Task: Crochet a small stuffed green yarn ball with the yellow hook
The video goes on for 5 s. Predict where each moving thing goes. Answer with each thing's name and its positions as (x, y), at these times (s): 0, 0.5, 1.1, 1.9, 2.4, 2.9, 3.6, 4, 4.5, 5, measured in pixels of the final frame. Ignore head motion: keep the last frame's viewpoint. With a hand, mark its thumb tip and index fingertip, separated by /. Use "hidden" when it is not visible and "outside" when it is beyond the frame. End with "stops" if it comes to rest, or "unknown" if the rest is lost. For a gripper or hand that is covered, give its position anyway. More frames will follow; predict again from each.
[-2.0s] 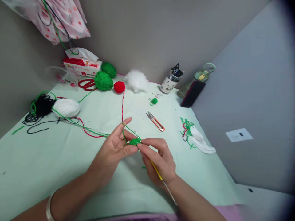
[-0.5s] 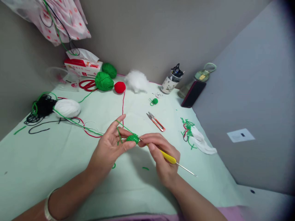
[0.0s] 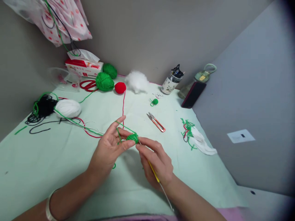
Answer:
yellow crochet hook: (154, 173) (165, 152) (162, 160) (159, 170) (161, 169) (159, 167) (162, 167) (166, 158) (165, 148) (164, 139)
green crocheted ball: (133, 139) (133, 143) (131, 144) (126, 140) (131, 140) (137, 144) (137, 145) (133, 142) (127, 140) (125, 138)
left hand: (136, 138)/(125, 116) (137, 144)/(128, 115) (131, 133)/(126, 117) (126, 126)/(133, 122) (136, 141)/(132, 118) (142, 144)/(133, 119) (137, 138)/(135, 123) (133, 137)/(133, 119) (130, 134)/(131, 118) (128, 130)/(132, 119)
right hand: (144, 153)/(135, 146) (146, 146)/(139, 147) (145, 150)/(136, 149) (144, 154)/(134, 150) (144, 156)/(135, 153) (147, 150)/(139, 146) (147, 156)/(140, 149) (148, 152)/(145, 146) (146, 144)/(144, 140) (152, 137)/(148, 137)

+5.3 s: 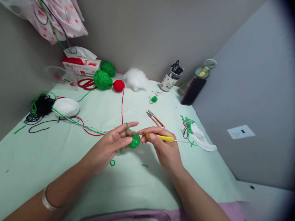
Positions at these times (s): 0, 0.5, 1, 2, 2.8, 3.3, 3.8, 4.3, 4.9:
yellow crochet hook: (163, 138) (169, 140) (169, 144) (168, 146) (170, 142) (173, 138) (166, 149) (163, 149) (160, 143)
left hand: (134, 135)/(138, 124) (130, 131)/(133, 130) (131, 131)/(135, 130) (131, 132)/(132, 131) (132, 133)/(137, 129) (131, 132)/(137, 128) (134, 135)/(138, 127) (137, 140)/(131, 116) (140, 148)/(130, 115)
right hand: (148, 135)/(144, 132) (155, 132)/(149, 132) (152, 137)/(146, 136) (150, 138)/(144, 138) (153, 133)/(149, 132) (157, 130)/(152, 132) (148, 140)/(143, 137) (143, 145)/(140, 139) (141, 141)/(140, 136)

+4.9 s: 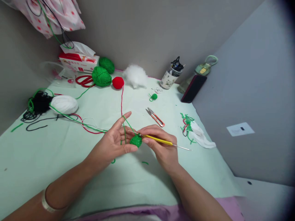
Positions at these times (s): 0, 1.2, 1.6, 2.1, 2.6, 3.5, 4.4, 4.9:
yellow crochet hook: (160, 141) (162, 138) (156, 146) (160, 141) (163, 137) (190, 158) (218, 211) (194, 202)
green crocheted ball: (136, 141) (137, 140) (135, 139) (140, 134) (144, 144) (172, 179) (159, 182) (144, 181)
left hand: (140, 145)/(130, 112) (137, 138)/(132, 114) (139, 145)/(127, 112) (143, 133)/(137, 114) (154, 139)/(134, 104) (91, 113)/(94, 112) (159, 182)/(159, 148) (148, 175)/(144, 137)
right hand: (141, 138)/(140, 134) (146, 135)/(144, 132) (139, 144)/(138, 138) (143, 136)/(140, 133) (145, 140)/(140, 133) (179, 165)/(167, 159) (172, 180)/(177, 191) (156, 182)/(160, 190)

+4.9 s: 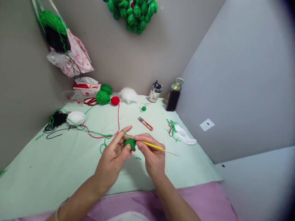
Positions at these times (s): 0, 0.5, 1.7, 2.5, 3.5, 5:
yellow crochet hook: (153, 146) (148, 140) (143, 163) (150, 164) (154, 148) (150, 156)
green crocheted ball: (130, 144) (127, 142) (130, 149) (133, 153) (132, 152) (130, 154)
left hand: (132, 141)/(131, 126) (131, 142)/(131, 130) (132, 142)/(131, 129) (134, 144)/(136, 134) (135, 147)/(135, 133) (132, 140)/(135, 134)
right hand: (136, 143)/(135, 139) (134, 137)/(130, 135) (134, 148)/(128, 142) (140, 149)/(134, 143) (140, 144)/(135, 143) (140, 147)/(133, 144)

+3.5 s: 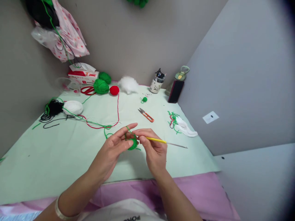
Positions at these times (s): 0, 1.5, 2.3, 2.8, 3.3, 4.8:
yellow crochet hook: (157, 140) (151, 149) (156, 135) (160, 133) (154, 132) (112, 92)
green crocheted ball: (132, 144) (130, 145) (133, 148) (128, 147) (132, 152) (108, 111)
red thread snips: (146, 115) (146, 115) (146, 115) (146, 115) (146, 115) (134, 115)
left hand: (135, 138)/(136, 124) (132, 132)/(135, 125) (138, 137)/(137, 124) (134, 134)/(131, 120) (138, 136)/(137, 125) (109, 95)/(110, 99)
right hand: (141, 136)/(136, 135) (140, 139)/(133, 135) (141, 132)/(135, 133) (145, 132)/(139, 133) (142, 130)/(137, 132) (132, 116)/(131, 121)

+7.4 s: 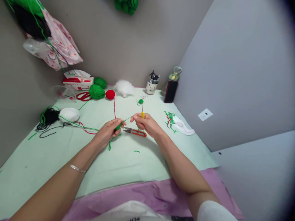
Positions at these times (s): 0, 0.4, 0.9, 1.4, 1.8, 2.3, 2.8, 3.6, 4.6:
yellow crochet hook: (143, 115) (145, 113) (140, 120) (138, 123) (144, 117) (146, 114) (146, 114) (148, 113) (133, 131)
green crocheted ball: (118, 127) (123, 124) (122, 127) (121, 130) (124, 125) (123, 123) (121, 122) (123, 124) (120, 127)
left hand: (123, 120)/(126, 124) (125, 124)/(129, 121) (126, 129)/(126, 128) (127, 128)/(124, 131) (127, 126)/(128, 124) (123, 121)/(127, 119) (125, 124)/(124, 120) (124, 124)/(127, 121) (124, 128)/(124, 128)
right hand: (133, 115)/(131, 122) (136, 112)/(133, 118) (129, 122)/(127, 128) (127, 125)/(126, 132) (133, 116)/(130, 124) (135, 114)/(132, 121) (136, 113)/(134, 120) (138, 111)/(135, 118) (122, 133)/(123, 139)

